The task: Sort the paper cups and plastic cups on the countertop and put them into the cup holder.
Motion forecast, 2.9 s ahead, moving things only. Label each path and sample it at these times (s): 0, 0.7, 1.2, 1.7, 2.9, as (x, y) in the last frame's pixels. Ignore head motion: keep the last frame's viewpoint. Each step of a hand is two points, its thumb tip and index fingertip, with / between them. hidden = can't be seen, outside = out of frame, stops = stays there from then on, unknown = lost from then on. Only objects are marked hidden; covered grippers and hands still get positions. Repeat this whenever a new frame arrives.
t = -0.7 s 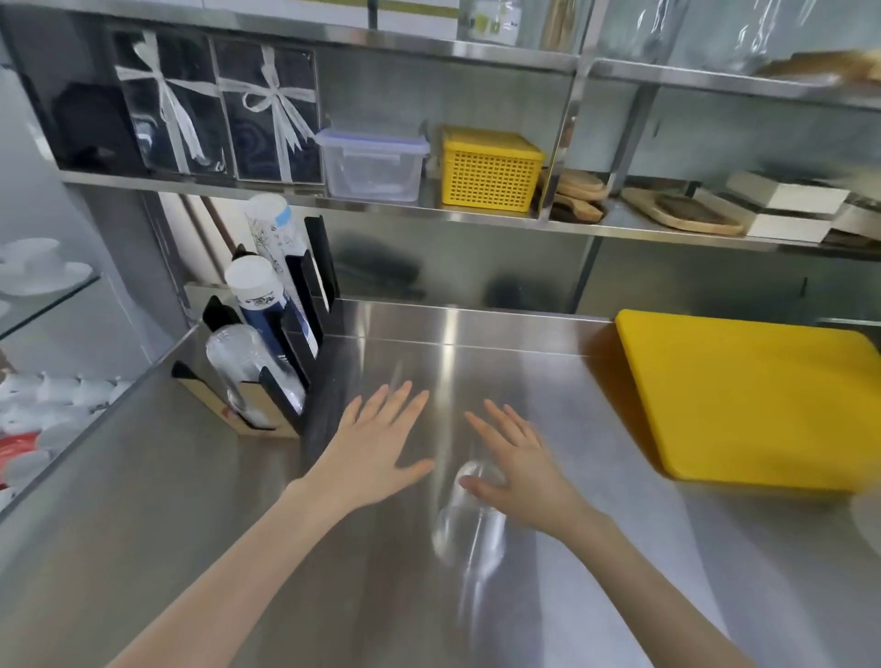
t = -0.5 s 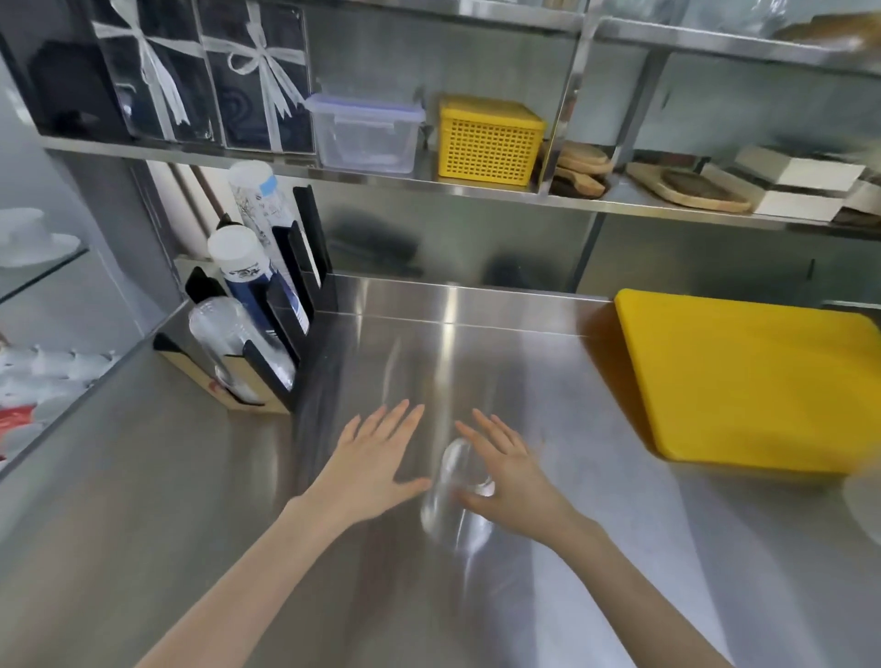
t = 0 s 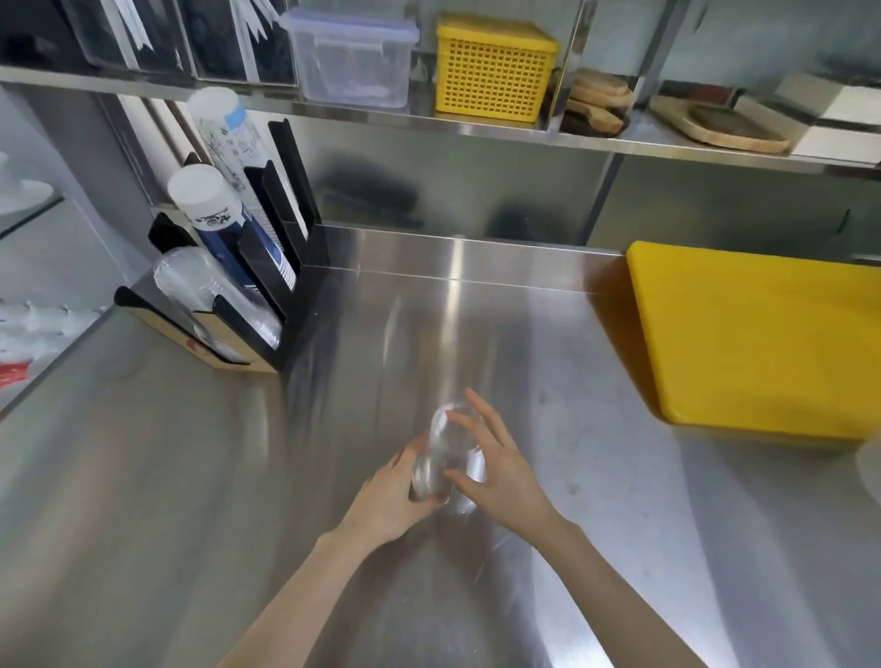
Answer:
clear plastic cup: (449, 457) (460, 451) (347, 401) (141, 302) (151, 271)
left hand: (449, 494)/(430, 431) (456, 488)/(436, 428) (358, 441)/(331, 380) (189, 342)/(149, 268) (170, 289)/(148, 232)
right hand: (448, 470)/(439, 413) (457, 460)/(458, 401) (348, 415)/(344, 347) (147, 319)/(117, 233) (187, 290)/(184, 244)

